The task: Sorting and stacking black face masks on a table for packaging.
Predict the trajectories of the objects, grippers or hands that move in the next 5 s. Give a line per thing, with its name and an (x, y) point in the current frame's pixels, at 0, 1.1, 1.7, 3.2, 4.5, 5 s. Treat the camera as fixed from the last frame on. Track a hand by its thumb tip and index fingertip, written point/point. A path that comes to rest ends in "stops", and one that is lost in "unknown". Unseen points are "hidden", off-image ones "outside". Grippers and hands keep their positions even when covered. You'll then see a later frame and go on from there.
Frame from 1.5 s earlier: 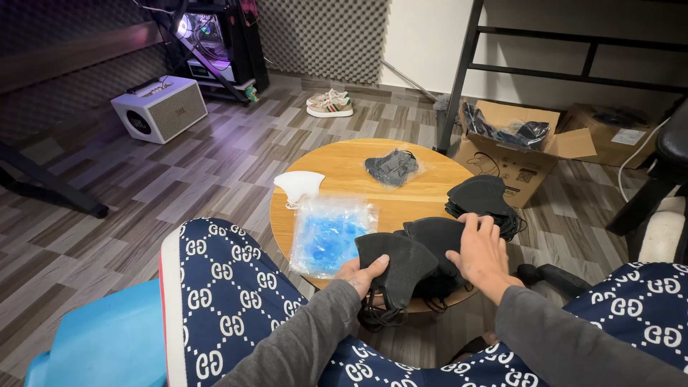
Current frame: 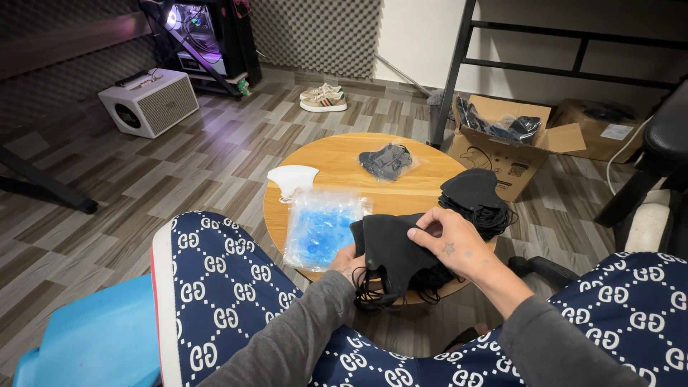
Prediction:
stack of black face masks: (385, 261) (398, 256) (396, 260) (383, 257) (382, 258) (385, 263)
black face mask: hidden (433, 227) (433, 227) (433, 227) (393, 252) (397, 250)
left hand: (386, 244)/(386, 240) (368, 217)/(381, 209) (364, 220)/(376, 216) (377, 247)/(373, 253) (386, 245)/(385, 248) (383, 240)/(388, 248)
right hand: (413, 235)/(418, 232) (415, 231)/(401, 243) (408, 232)/(394, 244) (452, 238)/(462, 224) (413, 240)/(409, 235) (415, 240)/(419, 234)

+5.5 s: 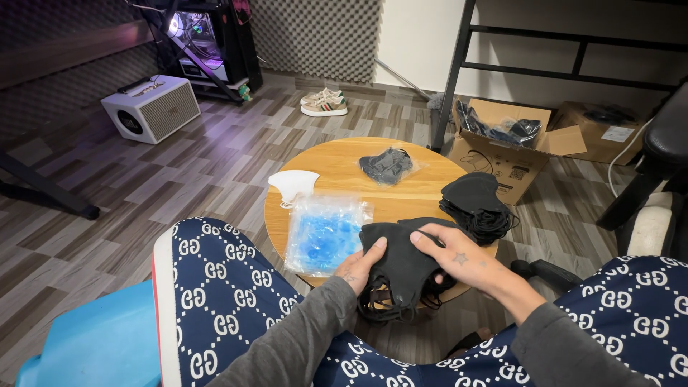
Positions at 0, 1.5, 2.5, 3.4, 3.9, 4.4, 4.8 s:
stack of black face masks: (398, 261) (382, 259) (385, 261) (380, 256) (377, 242) (391, 268) (400, 266)
black face mask: (426, 224) (426, 224) (426, 224) (459, 263) (393, 280) (402, 261) hidden
left hand: (398, 238)/(395, 247) (385, 250)/(374, 256) (383, 253)/(380, 257) (381, 248)/(377, 251) (382, 253)/(383, 253) (404, 230)/(399, 250) (402, 246)/(400, 258)
right hand: (411, 237)/(405, 243) (425, 241)/(427, 241) (450, 248)/(460, 232) (461, 239)/(457, 246) (411, 261)/(407, 257) (416, 246)/(417, 243) (415, 238)/(408, 241)

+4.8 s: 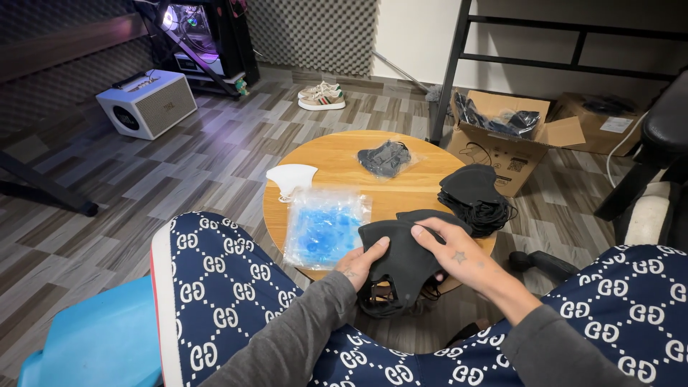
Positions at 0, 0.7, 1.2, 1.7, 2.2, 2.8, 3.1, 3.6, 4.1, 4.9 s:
stack of black face masks: (398, 258) (398, 262) (417, 253) (423, 251) (423, 251) (423, 252) (422, 248) (418, 243) (418, 252) (446, 190)
clear plastic bag: (326, 227) (326, 227) (326, 227) (326, 227) (332, 226) (331, 225) (344, 212) (370, 203) (374, 207) (396, 211)
left hand: (400, 237)/(398, 250) (362, 219)/(373, 220) (391, 236)/(382, 219) (317, 235)/(295, 233) (324, 242)/(297, 236) (310, 224)/(310, 229) (338, 213)/(329, 203) (370, 225)/(365, 203) (370, 206)/(361, 207) (391, 223)/(385, 209)
right hand: (413, 230)/(406, 232) (411, 233)/(400, 252) (406, 234)/(425, 233) (425, 236)/(435, 234) (427, 238)/(436, 236) (431, 241)/(425, 244) (428, 236)/(428, 235) (426, 231)/(418, 231) (421, 238)/(418, 236) (448, 174)/(446, 166)

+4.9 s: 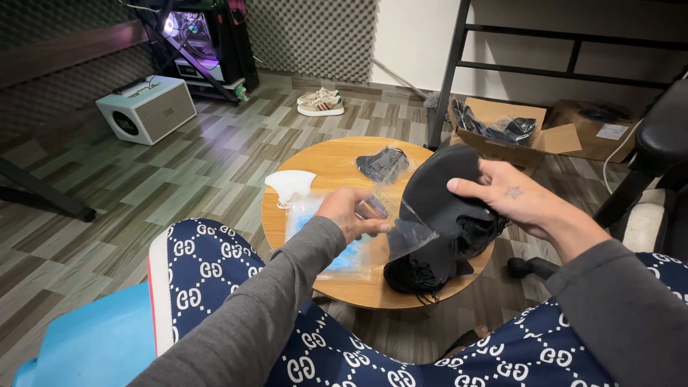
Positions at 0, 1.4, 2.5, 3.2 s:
stack of black face masks: (443, 199) (427, 248) (415, 251) (435, 204)
clear plastic bag: (393, 220) (407, 247) (415, 246) (433, 199)
left hand: (388, 231)/(382, 218) (396, 240)/(389, 225) (405, 244)/(392, 235) (421, 197)/(402, 198)
right hand: (445, 183)/(443, 175) (438, 255)/(433, 256) (418, 247)/(423, 260) (435, 247)/(428, 241)

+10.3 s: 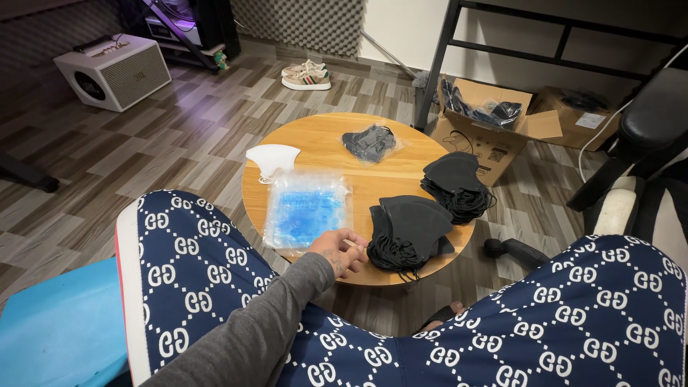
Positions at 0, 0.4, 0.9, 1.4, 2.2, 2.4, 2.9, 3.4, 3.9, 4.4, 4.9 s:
black face mask: (416, 220) (416, 220) (416, 220) (416, 220) (369, 235) (363, 242) (356, 247) (355, 246) (341, 224) (354, 241) (368, 249)
black face mask: hidden hidden hidden hidden (403, 213) (403, 213) (403, 213) (426, 220) (371, 256) (370, 243) (375, 248)
left hand: (360, 248)/(364, 248) (358, 249)/(363, 248) (355, 251)/(359, 254) (357, 253)/(358, 261) (370, 222)/(366, 218) (369, 227)/(360, 232) (361, 235)/(348, 243) (353, 230)/(341, 236) (360, 222)/(355, 228) (340, 197)/(337, 226) (346, 206)/(351, 201)
right hand: (605, 225)/(603, 216) (606, 148)/(602, 137) (473, 216)/(477, 200) (429, 242)/(449, 223) (401, 229)/(399, 227) (404, 220)/(405, 221) (418, 229)/(431, 203) (452, 204)/(451, 199) (386, 231)/(379, 235) (384, 227)/(389, 224) (391, 230)/(380, 238)

